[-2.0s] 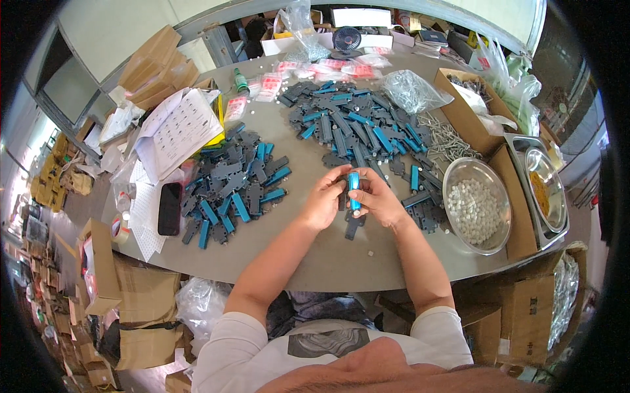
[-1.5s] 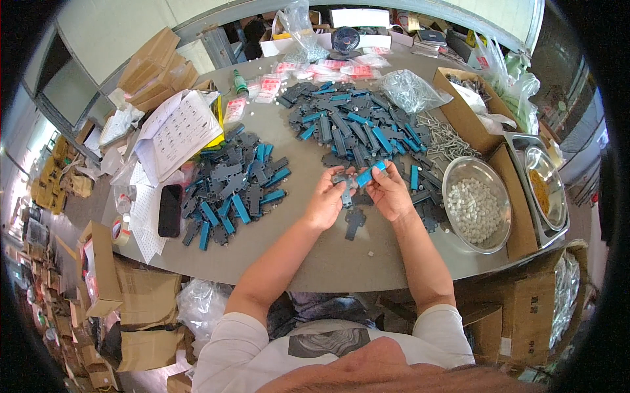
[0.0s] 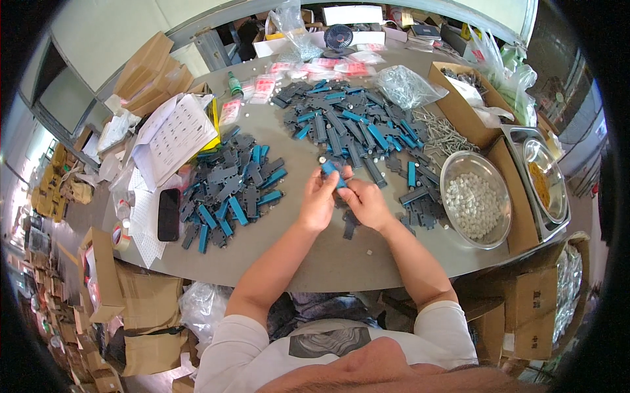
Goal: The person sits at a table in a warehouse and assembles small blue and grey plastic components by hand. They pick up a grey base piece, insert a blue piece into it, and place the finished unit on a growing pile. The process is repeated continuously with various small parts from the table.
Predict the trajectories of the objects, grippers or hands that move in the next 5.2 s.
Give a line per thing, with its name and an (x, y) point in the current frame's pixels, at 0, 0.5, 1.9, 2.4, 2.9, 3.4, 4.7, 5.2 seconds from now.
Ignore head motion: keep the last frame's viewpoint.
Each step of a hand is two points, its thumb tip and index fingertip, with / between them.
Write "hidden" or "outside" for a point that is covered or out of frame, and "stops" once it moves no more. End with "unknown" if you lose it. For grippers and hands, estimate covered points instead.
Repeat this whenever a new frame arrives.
blue and grey plastic piece: (334, 176) (236, 171) hidden hidden hidden hidden hidden hidden
blue and grey plastic piece: (411, 173) hidden (355, 180) (356, 178) (350, 175) (351, 182) (353, 173) (349, 175)
left hand: (332, 172)/(338, 168) (278, 158)/(283, 153) (344, 183)/(344, 173) (347, 186)/(343, 168) (340, 183)/(339, 166) (340, 186)/(342, 170) (339, 196)/(335, 184) (330, 173)/(339, 165)
right hand: (341, 191)/(346, 192) (405, 170)/(408, 162) (357, 174)/(363, 166) (359, 173)/(371, 165) (366, 171)/(370, 174) (364, 175)/(371, 182) (366, 170)/(365, 163) (362, 172)/(363, 167)

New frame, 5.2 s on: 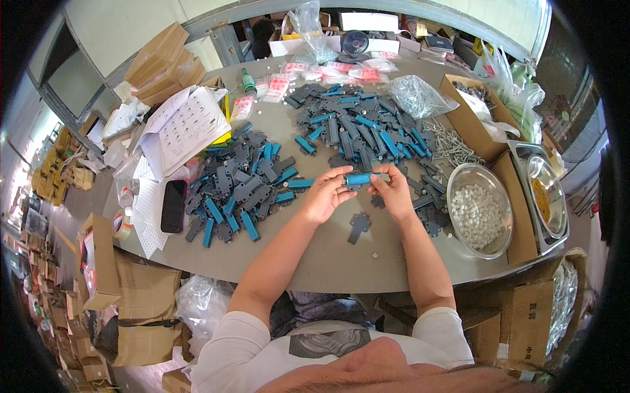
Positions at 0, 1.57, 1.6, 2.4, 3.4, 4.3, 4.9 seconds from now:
blue and grey plastic piece: (360, 179) (355, 179) (355, 176) (284, 177) hidden hidden hidden
left hand: (342, 175)/(350, 168) (342, 177)/(343, 165) (336, 174)/(336, 162) (355, 189)/(350, 167) (326, 172)/(325, 164) (336, 171)/(338, 157) (342, 163)/(342, 155)
right hand: (372, 177)/(374, 172) (373, 178)/(379, 182) (374, 177)/(379, 180) (402, 182)/(399, 177) (388, 180)/(383, 170) (357, 177)/(358, 174) (358, 179)/(362, 187)

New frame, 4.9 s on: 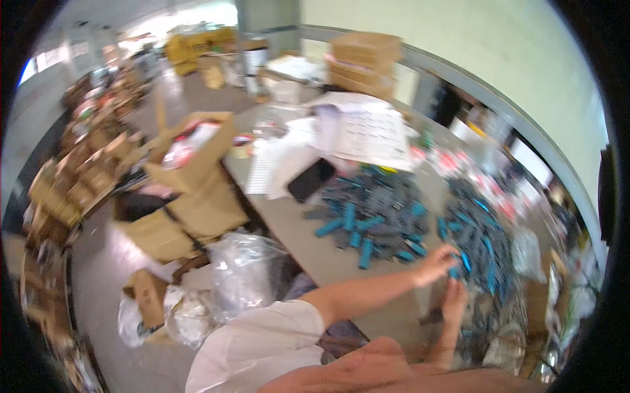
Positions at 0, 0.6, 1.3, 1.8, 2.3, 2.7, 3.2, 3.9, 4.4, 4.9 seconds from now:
blue and grey plastic piece: (442, 228) (442, 228) (442, 228) (431, 219) (425, 206) stops
left hand: (457, 263)/(460, 257) (456, 257)/(456, 255) (395, 178)/(391, 167) (436, 245)/(434, 235) (422, 226)/(421, 220) (391, 248)/(396, 243) (421, 330)/(435, 323) (435, 275)/(445, 274) (480, 345)/(487, 342) (433, 331)/(447, 312)
right hand: (455, 282)/(451, 289) (456, 276)/(451, 285) (448, 277)/(447, 286) (443, 276)/(443, 286) (443, 275)/(442, 284) (448, 274)/(447, 285) (455, 340)/(458, 335) (465, 367)/(472, 359) (465, 369)/(470, 363) (461, 336)/(475, 327)

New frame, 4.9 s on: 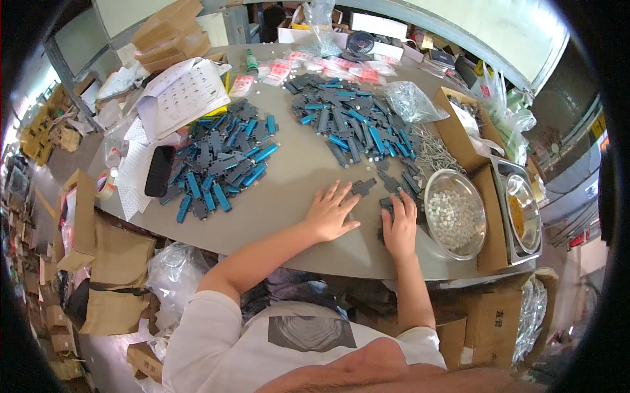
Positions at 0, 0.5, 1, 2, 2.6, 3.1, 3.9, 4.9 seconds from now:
pile of blue and grey parts: (352, 120) (359, 115) (363, 118) (363, 152) (359, 140) stops
blue and grey plastic piece: hidden hidden hidden (310, 139) (348, 156) (334, 183) (363, 165) (341, 173)
grey cross-shaped base piece: hidden hidden hidden hidden hidden hidden (326, 205) (327, 177)
left hand: (355, 221)/(356, 197) (348, 193)/(337, 163) (343, 200)/(336, 175) (328, 164)/(302, 144) (323, 164)/(305, 151) (316, 173)/(308, 159) (328, 209)/(325, 197) (327, 184)/(326, 166)
right hand: (387, 211)/(394, 195) (306, 104)/(311, 94) (292, 88)/(305, 77) (319, 139)/(317, 134) (349, 167)/(352, 166) (335, 190)/(338, 184) (364, 174)/(358, 178) (346, 180)/(341, 182)

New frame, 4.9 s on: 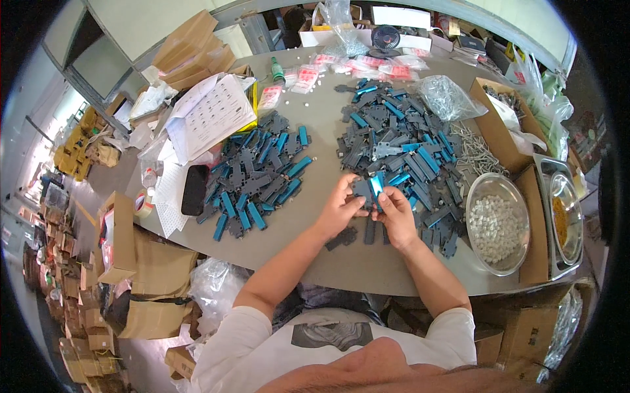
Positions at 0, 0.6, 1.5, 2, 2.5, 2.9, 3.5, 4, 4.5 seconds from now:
blue and grey plastic piece: (377, 187) (369, 197) (359, 200) (335, 179) hidden hidden hidden hidden hidden
blue and grey plastic piece: (370, 231) (370, 231) (370, 231) (371, 231) (368, 218) (366, 207) (369, 198) (363, 202) (354, 205)
grey cross-shaped base piece: hidden hidden hidden (339, 211) (339, 209) (332, 195) (356, 200) (353, 200) hidden
left hand: (363, 199)/(361, 180) (361, 201)/(369, 183) (346, 191)/(357, 183) (330, 178)/(331, 172) (339, 217)/(335, 196) (327, 209)/(325, 194) (357, 211)/(356, 185) (359, 209)/(360, 185) (351, 197)/(352, 192)
right hand: (383, 194)/(378, 195) (374, 204)/(372, 203) (368, 211)/(374, 212) (365, 216)/(377, 207) (376, 228)/(376, 205) (373, 216)/(373, 199) (373, 206)/(375, 204) (367, 212)/(371, 208) (360, 221)/(367, 217)

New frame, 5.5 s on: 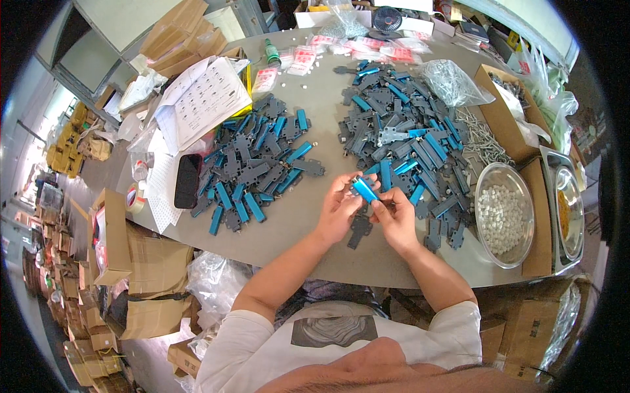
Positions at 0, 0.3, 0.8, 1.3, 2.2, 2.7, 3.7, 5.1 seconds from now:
blue and grey plastic piece: (364, 191) (361, 193) (323, 168) hidden hidden hidden hidden hidden
blue piece with grey base: hidden hidden hidden hidden hidden (393, 176) (374, 192) hidden
left hand: (360, 194)/(360, 176) (352, 186)/(353, 177) (320, 166)/(314, 165) (363, 207)/(357, 185) (384, 226)/(396, 216) (369, 194)/(367, 189) (362, 199)/(370, 181) (317, 165)/(309, 154)
right hand: (374, 201)/(379, 202) (367, 206)/(375, 203) (385, 193)/(394, 182) (394, 193)/(403, 170) (404, 176)/(403, 170) (396, 186)/(398, 174) (388, 197)/(383, 185) (392, 196)/(386, 181)

